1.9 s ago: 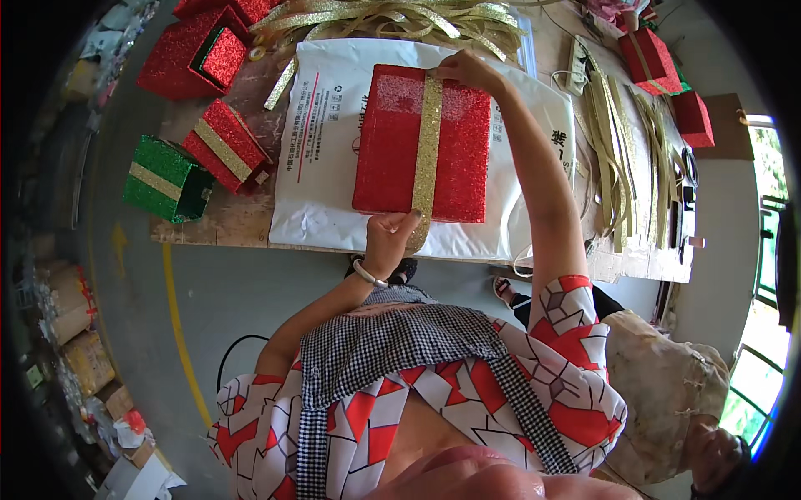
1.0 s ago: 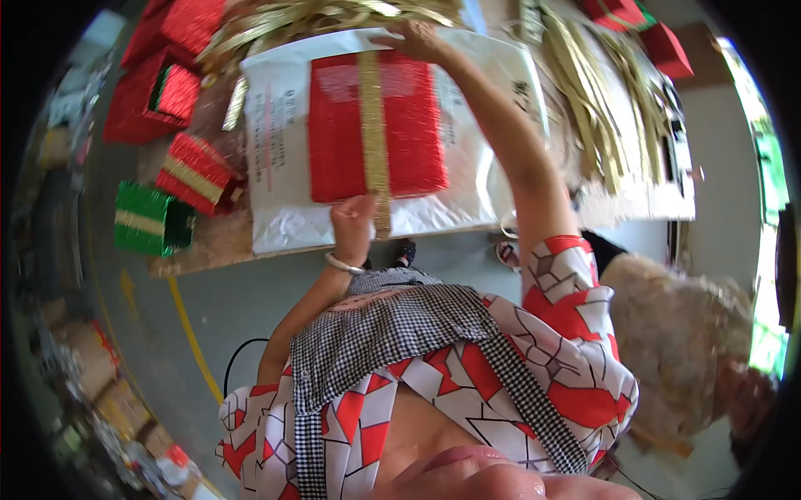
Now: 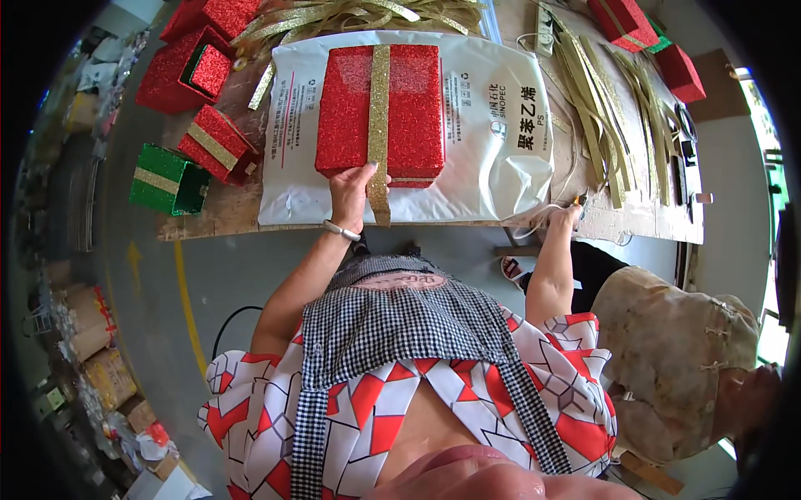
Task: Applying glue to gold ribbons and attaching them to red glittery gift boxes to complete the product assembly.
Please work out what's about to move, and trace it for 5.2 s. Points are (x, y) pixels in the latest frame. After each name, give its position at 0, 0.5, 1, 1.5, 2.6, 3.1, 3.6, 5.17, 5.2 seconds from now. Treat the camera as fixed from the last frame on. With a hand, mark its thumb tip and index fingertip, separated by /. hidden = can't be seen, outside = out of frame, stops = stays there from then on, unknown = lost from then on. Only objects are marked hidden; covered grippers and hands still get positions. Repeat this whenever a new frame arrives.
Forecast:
large red glitter gift box: (380, 115) (382, 120) (382, 120) (382, 120) (382, 120) (382, 120) (382, 120) (396, 117) (397, 118)
gold glitter ribbon strip: (378, 122) (355, 125) (355, 128) (352, 127) (349, 143) (353, 144) (351, 137) (408, 127) (408, 129)
dark hot glue gun: (577, 204) (564, 148) (426, 105) (421, 102) (427, 171) (432, 172) (572, 203) (580, 219) (580, 219)
left hand: (374, 163)/(382, 168) (343, 130)/(354, 136) (344, 127)/(357, 133) (341, 128)/(354, 134) (340, 147)/(353, 151) (343, 149)/(355, 155) (338, 159)/(349, 164) (409, 47)/(404, 46) (410, 48)/(405, 48)
right hand: (575, 200)/(569, 209) (540, 164)/(540, 158) (422, 126)/(437, 117) (420, 122)/(439, 120) (425, 194)/(437, 183) (429, 192)/(440, 185) (569, 198)/(559, 191) (397, 185)/(385, 201) (397, 185)/(385, 201)

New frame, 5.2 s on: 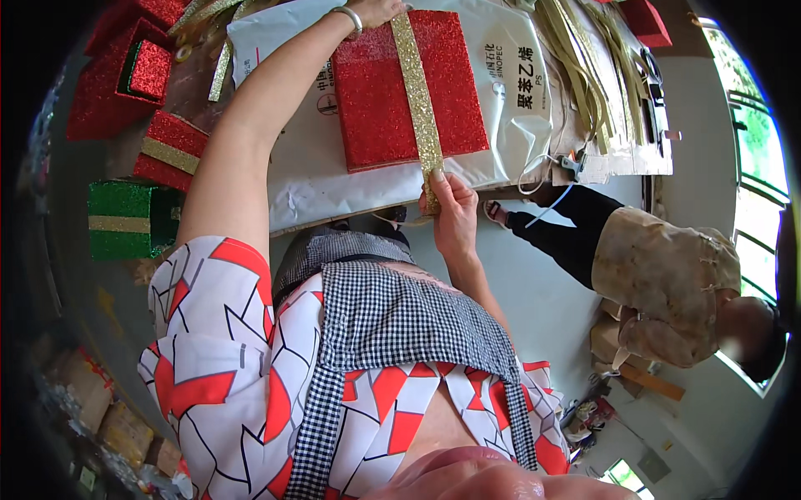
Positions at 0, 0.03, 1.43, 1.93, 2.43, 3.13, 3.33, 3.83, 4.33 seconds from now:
large red glitter gift box: (408, 91) (410, 92) (421, 107) (420, 100) (431, 101) (441, 107) (441, 110) (423, 104) (460, 131)
gold glitter ribbon strip: (421, 100) (421, 102) (419, 104) (409, 105) (415, 88) (421, 94) (413, 97) (405, 93) (458, 122)
left hand: (396, 10)/(388, 8) (397, 11)/(389, 10) (409, 11)/(398, 14) (438, 105)/(438, 76) (416, 155)/(424, 141) (424, 148)/(424, 139) (416, 178)/(425, 128) (379, 154)/(388, 137) (418, 86)/(421, 73)
right hand: (440, 171)/(426, 189) (440, 171)/(426, 189) (433, 168)/(421, 180) (412, 160)/(403, 169) (409, 161)/(398, 168) (415, 161)/(402, 164) (414, 159)/(402, 165) (410, 159)/(402, 162) (459, 149)/(443, 162)

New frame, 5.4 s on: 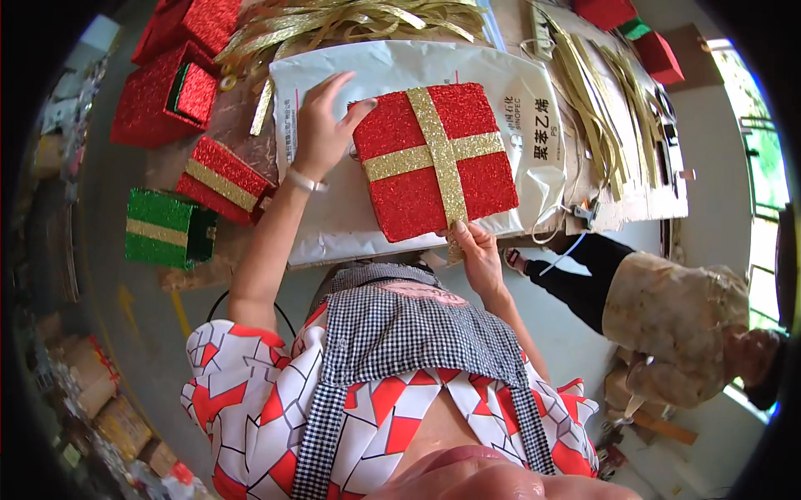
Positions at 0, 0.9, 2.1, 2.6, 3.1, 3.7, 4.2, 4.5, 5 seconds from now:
large red glitter gift box: (434, 160) (421, 149) (412, 154) (414, 151) (414, 151) (428, 156) (423, 154) (428, 152) (442, 170)
gold glitter ribbon strip: (442, 156) (429, 150) (423, 155) (422, 155) (424, 159) (437, 163) (428, 160) (434, 159) (435, 198)
dark hot glue gun: (582, 212) (582, 212) (582, 212) (582, 212) (582, 212) (582, 212) (582, 206) (590, 205) (580, 184)
left hand: (368, 102)/(360, 92) (435, 211)/(450, 217) (435, 217)/(445, 222) (434, 214)/(446, 221) (436, 215)/(448, 226) (441, 214)/(452, 218) (434, 213)/(445, 216) (438, 213)/(450, 215) (428, 203)/(443, 206)
right hand: (458, 222)/(439, 232) (414, 71)/(411, 64) (399, 80)/(394, 76) (410, 66)/(405, 64) (403, 82)/(402, 75) (526, 95)/(519, 84) (575, 197)/(569, 214) (582, 195)/(578, 203) (553, 191)/(543, 175)

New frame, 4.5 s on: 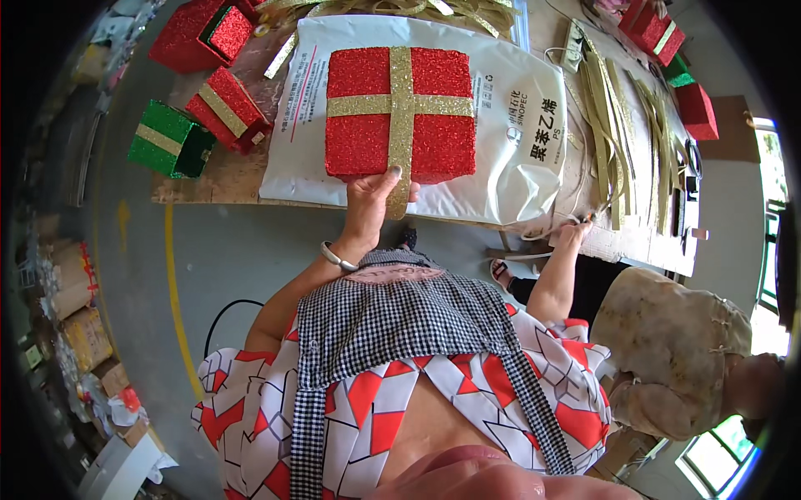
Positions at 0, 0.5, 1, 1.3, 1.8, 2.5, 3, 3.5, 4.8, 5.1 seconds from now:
gold glitter ribbon strip: (402, 119) (381, 144) (372, 146) (372, 149) (367, 148) (372, 144) (375, 143) (394, 132) stops
dark hot glue gun: (581, 222) (541, 156) (454, 125) (454, 127) (456, 189) (454, 186) (572, 210) (567, 219) stops
left hand: (394, 170)/(408, 178) (371, 146)/(390, 155) (361, 141)/(380, 151) (360, 144)/(379, 154) (355, 147)/(373, 159) (358, 151)/(375, 164) (359, 173)/(375, 180) (387, 196)/(402, 204) (405, 46)/(403, 44) (401, 45)/(397, 40)
right hand: (576, 212)/(570, 220) (521, 170)/(515, 155) (439, 134)/(455, 129) (442, 141)/(457, 130) (448, 206)/(454, 188) (450, 206)/(455, 188) (576, 206)/(565, 200) (507, 194)/(488, 202) (393, 190)/(388, 209) (393, 190)/(386, 208)

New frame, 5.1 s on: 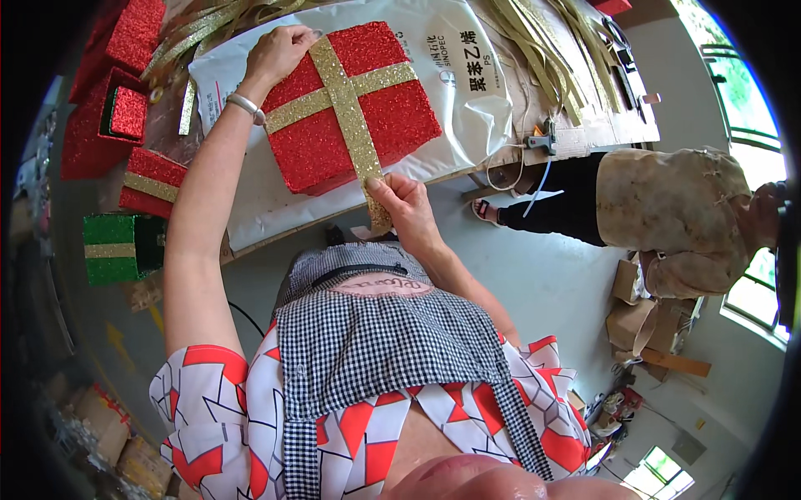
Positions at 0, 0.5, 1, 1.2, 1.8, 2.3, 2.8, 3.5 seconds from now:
large red glitter gift box: (352, 109) (346, 107) (344, 106) (351, 101) (342, 98) (328, 60) (316, 44) (321, 83)
gold glitter ribbon strip: (352, 121) (343, 110) (349, 131) (353, 109) (343, 95) (330, 64) (320, 46) (323, 80)
left hand: (314, 34)/(306, 32) (312, 31)/(305, 23) (369, 115)/(364, 54) (374, 138)/(362, 53) (322, 158)/(333, 138) (271, 20)/(280, 7) (256, 1)/outside (300, 147)/(314, 163)
right hand: (372, 179)/(373, 201) (361, 169)/(361, 186) (359, 169)/(359, 184) (364, 168)/(366, 185) (364, 162)/(359, 173) (366, 134)/(355, 151) (352, 97)/(345, 121) (345, 136)/(336, 157)

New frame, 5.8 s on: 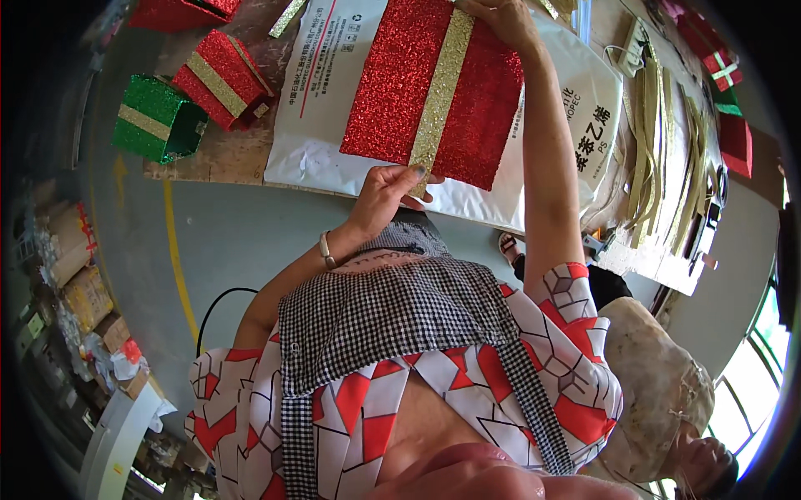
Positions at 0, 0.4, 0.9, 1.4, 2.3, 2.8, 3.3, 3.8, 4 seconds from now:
large red glitter gift box: (438, 90) (437, 93) (423, 91) (441, 99) (460, 133) (441, 180) (426, 196) (416, 202) (409, 206)
gold glitter ribbon strip: (442, 90) (438, 96) (428, 92) (444, 95) (482, 103) (489, 106) (461, 106) (442, 113) (437, 123)
dark hot glue gun: (598, 241) (598, 241) (598, 241) (598, 241) (598, 241) (598, 241) (598, 241) (598, 241) (586, 229)
left hand: (418, 166)/(437, 179) (417, 169)/(435, 180) (417, 163)/(434, 171) (411, 169)/(416, 181) (435, 148)/(464, 141) (473, 101)/(494, 101) (448, 111)/(464, 102) (425, 113)/(434, 104) (435, 122)/(445, 115)
right hand: (465, 4)/(469, 5) (463, 8)/(468, 11) (470, 81)/(474, 78) (421, 176)/(414, 181) (452, 163)/(433, 166) (506, 119)/(510, 110) (479, 122)/(483, 113) (597, 196)/(594, 194) (590, 234)/(581, 249)

